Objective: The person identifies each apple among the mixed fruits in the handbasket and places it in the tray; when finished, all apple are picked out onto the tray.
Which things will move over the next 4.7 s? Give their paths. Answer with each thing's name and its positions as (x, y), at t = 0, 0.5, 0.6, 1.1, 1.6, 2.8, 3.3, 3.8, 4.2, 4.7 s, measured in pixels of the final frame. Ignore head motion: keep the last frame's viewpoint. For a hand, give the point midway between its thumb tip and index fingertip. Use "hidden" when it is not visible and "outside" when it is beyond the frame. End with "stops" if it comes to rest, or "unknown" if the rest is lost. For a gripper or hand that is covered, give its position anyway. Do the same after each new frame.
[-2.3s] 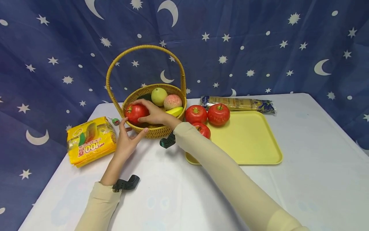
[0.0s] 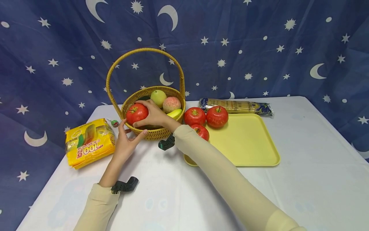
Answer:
red apple: (137, 115) (137, 115) (136, 115) (137, 115) (138, 116) (141, 115) (143, 114) (148, 114) (149, 115) (152, 113)
right hand: (134, 113) (134, 114) (134, 114) (134, 114) (135, 115) (137, 114) (141, 113) (144, 113) (145, 113) (148, 111)

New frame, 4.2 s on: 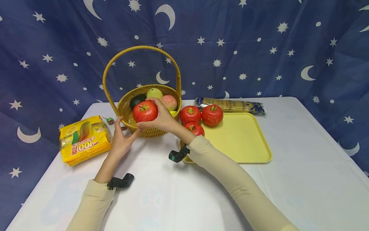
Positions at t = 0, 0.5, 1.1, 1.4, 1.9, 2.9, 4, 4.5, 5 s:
red apple: (145, 112) (149, 111) (159, 106) (162, 104) (168, 104) (185, 104) (200, 107) (209, 111) (212, 116)
right hand: (142, 111) (145, 109) (156, 103) (159, 100) (165, 101) (182, 101) (198, 104) (205, 108) (210, 113)

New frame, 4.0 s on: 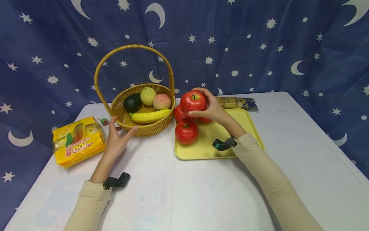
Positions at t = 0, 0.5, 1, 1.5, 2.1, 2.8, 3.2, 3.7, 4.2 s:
red apple: (193, 104) (201, 108) (205, 113) (209, 116) (212, 121) (212, 130) stops
right hand: (191, 101) (198, 105) (203, 110) (207, 114) (210, 118) (209, 128) (210, 128) (215, 128) (216, 126)

